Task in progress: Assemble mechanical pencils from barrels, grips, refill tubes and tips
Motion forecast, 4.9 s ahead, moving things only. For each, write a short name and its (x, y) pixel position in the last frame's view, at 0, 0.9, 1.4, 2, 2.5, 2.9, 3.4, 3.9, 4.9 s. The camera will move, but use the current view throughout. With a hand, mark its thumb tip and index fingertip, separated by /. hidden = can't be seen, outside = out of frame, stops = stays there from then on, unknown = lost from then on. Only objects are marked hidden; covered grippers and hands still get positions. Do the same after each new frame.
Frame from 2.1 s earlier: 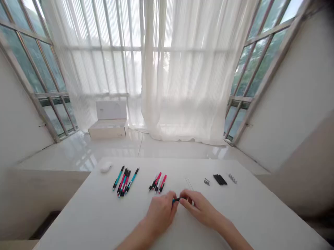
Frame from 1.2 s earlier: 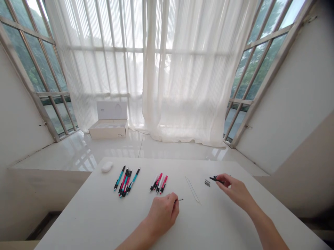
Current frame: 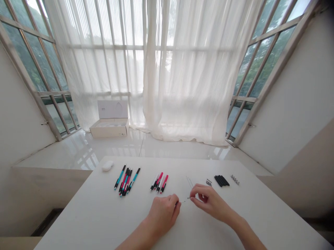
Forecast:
teal pencil barrel: (175, 204) (174, 204) (166, 183) (154, 179) (152, 181) stops
thin white refill tube: (182, 202) (182, 200) (200, 178) (196, 187) (194, 185) (192, 186) (189, 185) hidden hidden
teal pencil barrel: (133, 183) (133, 183) (133, 183) (133, 183) (140, 180) (145, 177) (152, 174) (174, 197) (172, 199)
black pencil grip: (138, 171) (138, 171) (138, 171) (138, 171) (138, 171) (140, 170) (157, 172) (178, 197) (178, 197)
silver cone pencil tip: hidden hidden hidden hidden hidden hidden (164, 171) (186, 198) (187, 196)
left hand: (178, 204)/(178, 207) (178, 202)/(176, 209) (164, 189)/(169, 177) (152, 180)/(156, 175) (137, 175)/(137, 173) (135, 176)/(138, 173) (150, 178)/(156, 173) (173, 201)/(177, 201) (173, 200)/(174, 200)
right hand: (192, 199)/(192, 203) (180, 206)/(177, 203) (200, 178)/(196, 179) (197, 185)/(197, 188) (196, 186)/(194, 188) (194, 186)/(192, 190) (192, 188)/(188, 190) (182, 196)/(183, 203) (182, 197)/(181, 197)

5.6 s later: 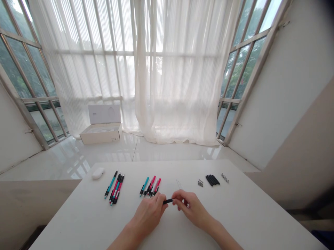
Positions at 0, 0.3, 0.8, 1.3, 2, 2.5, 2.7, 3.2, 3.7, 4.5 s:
black pencil grip: (168, 201) (168, 199) (170, 204) (170, 203) (171, 206) (168, 203) (170, 202) (172, 202) (170, 203) (176, 194)
silver cone pencil tip: (174, 200) (188, 184) (232, 187) (228, 182) stops
left hand: (166, 204)/(165, 204) (164, 202)/(165, 204) (165, 206)/(167, 209) (165, 204)/(167, 207) (167, 204)/(167, 208) (166, 205)/(166, 206) (165, 204)/(167, 207) (165, 204)/(169, 206) (165, 205)/(167, 208) (163, 203)/(170, 198)
right hand: (174, 201)/(172, 203) (189, 187)/(186, 187) (233, 189)/(233, 189) (229, 184)/(229, 184) (206, 175)/(206, 178) (173, 204)/(175, 208) (174, 206)/(173, 204) (175, 205)/(173, 204) (173, 199)/(176, 215) (179, 193)/(178, 195)

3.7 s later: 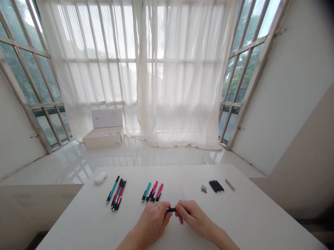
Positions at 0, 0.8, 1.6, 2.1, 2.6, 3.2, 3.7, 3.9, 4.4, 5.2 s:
teal pencil barrel: (167, 210) hidden hidden hidden hidden hidden hidden hidden hidden (147, 188)
black pencil grip: (173, 210) (179, 200) (208, 182) (228, 198) (226, 195) (228, 197) stops
small metal spring: hidden hidden (172, 210) (174, 213) (174, 215) (175, 217) (207, 193) (205, 194) (203, 193) hidden
thin white refill tube: hidden (172, 203) (171, 210) (172, 212) (172, 215) (173, 217) (174, 215) (175, 216) (176, 213) (193, 189)
left hand: (168, 212)/(170, 215) (165, 209)/(173, 205) (168, 212)/(169, 215) (168, 213)/(169, 217) (169, 215)/(169, 220) (172, 217)/(167, 223) (168, 217)/(167, 222) (168, 217)/(167, 223) (169, 214)/(170, 220) (146, 189)/(152, 189)
right hand: (176, 206)/(179, 223) (182, 199)/(180, 201) (211, 186)/(211, 184) (233, 203)/(234, 204) (230, 200)/(233, 203) (175, 216)/(177, 222) (210, 193)/(210, 197) (208, 195)/(208, 198) (183, 213)/(181, 211) (190, 186)/(191, 190)

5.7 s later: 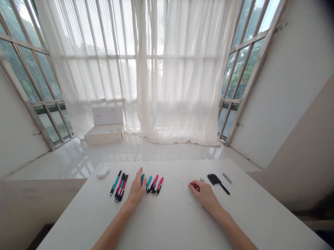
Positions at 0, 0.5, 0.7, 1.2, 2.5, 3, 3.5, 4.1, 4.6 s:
teal pencil barrel: (115, 185) (115, 185) (118, 178) (127, 170) (169, 201) (168, 201) (168, 203) hidden hidden
black pencil grip: (120, 173) (120, 173) (120, 174) (130, 164) (175, 200) (174, 199) (174, 200) (177, 203) (177, 207)
silver cone pencil tip: hidden hidden hidden (133, 159) (180, 199) (180, 197) (179, 197) (213, 174) (234, 185)
left hand: (147, 179)/(143, 169) (138, 175)/(141, 173) (117, 175)/(119, 175) (125, 173)/(125, 174) (171, 203)/(171, 207) (168, 203)/(170, 205) (171, 205)/(172, 203) (171, 208)/(173, 206) (172, 211)/(174, 209)
right hand: (190, 185)/(190, 189) (188, 187)/(186, 190) (189, 187)/(186, 190) (189, 183)/(188, 189) (180, 199)/(185, 207) (180, 198)/(179, 201) (179, 198)/(177, 201) (214, 175)/(215, 175) (234, 186)/(234, 187)

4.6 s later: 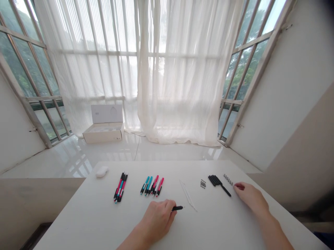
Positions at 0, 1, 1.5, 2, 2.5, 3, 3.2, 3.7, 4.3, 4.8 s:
black pencil grip: (178, 208) (176, 203) (174, 205) (174, 203) (177, 201) (185, 194) (190, 192) (219, 183) (221, 188) (223, 191)
left hand: (173, 212)/(175, 210) (171, 205)/(171, 207) (173, 209)/(173, 207) (171, 206)/(172, 206) (170, 205)/(172, 206) (169, 202)/(171, 206) (169, 204)/(173, 199) (166, 206)/(175, 200) (167, 207)/(175, 200) (168, 208)/(175, 204)
right hand: (234, 187)/(234, 188) (180, 201)/(183, 212) (178, 203)/(181, 212) (177, 203)/(178, 211) (177, 206)/(175, 207) (188, 195)/(184, 194) (192, 193)/(189, 192) (219, 183)/(219, 183) (224, 191)/(226, 194) (179, 203)/(176, 203)

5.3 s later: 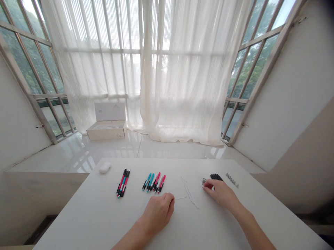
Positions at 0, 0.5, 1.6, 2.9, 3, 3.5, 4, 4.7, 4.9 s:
teal pencil barrel: hidden hidden (141, 171) (143, 183) stops
thin white refill tube: (180, 199) (178, 199) (193, 189) (193, 190) (193, 190) hidden hidden hidden hidden
pink mechanical pencil: (122, 182) (122, 182) (122, 182) (122, 181) (122, 181) (128, 169) (171, 201) (170, 199) (172, 202)
left hand: (172, 201)/(173, 204) (173, 201)/(172, 205) (142, 175)/(146, 169) (124, 174)/(122, 179) (124, 174)/(122, 179) (130, 168)/(129, 170) (169, 202)/(173, 204) (168, 198)/(170, 203) (169, 201)/(170, 202)
right hand: (206, 188)/(206, 190) (180, 200)/(180, 199) (193, 187)/(192, 187) (193, 186)/(191, 188) (193, 185)/(191, 188) (193, 183)/(192, 187) (180, 201)/(180, 206) (179, 200)/(179, 203) (179, 199)/(182, 209)

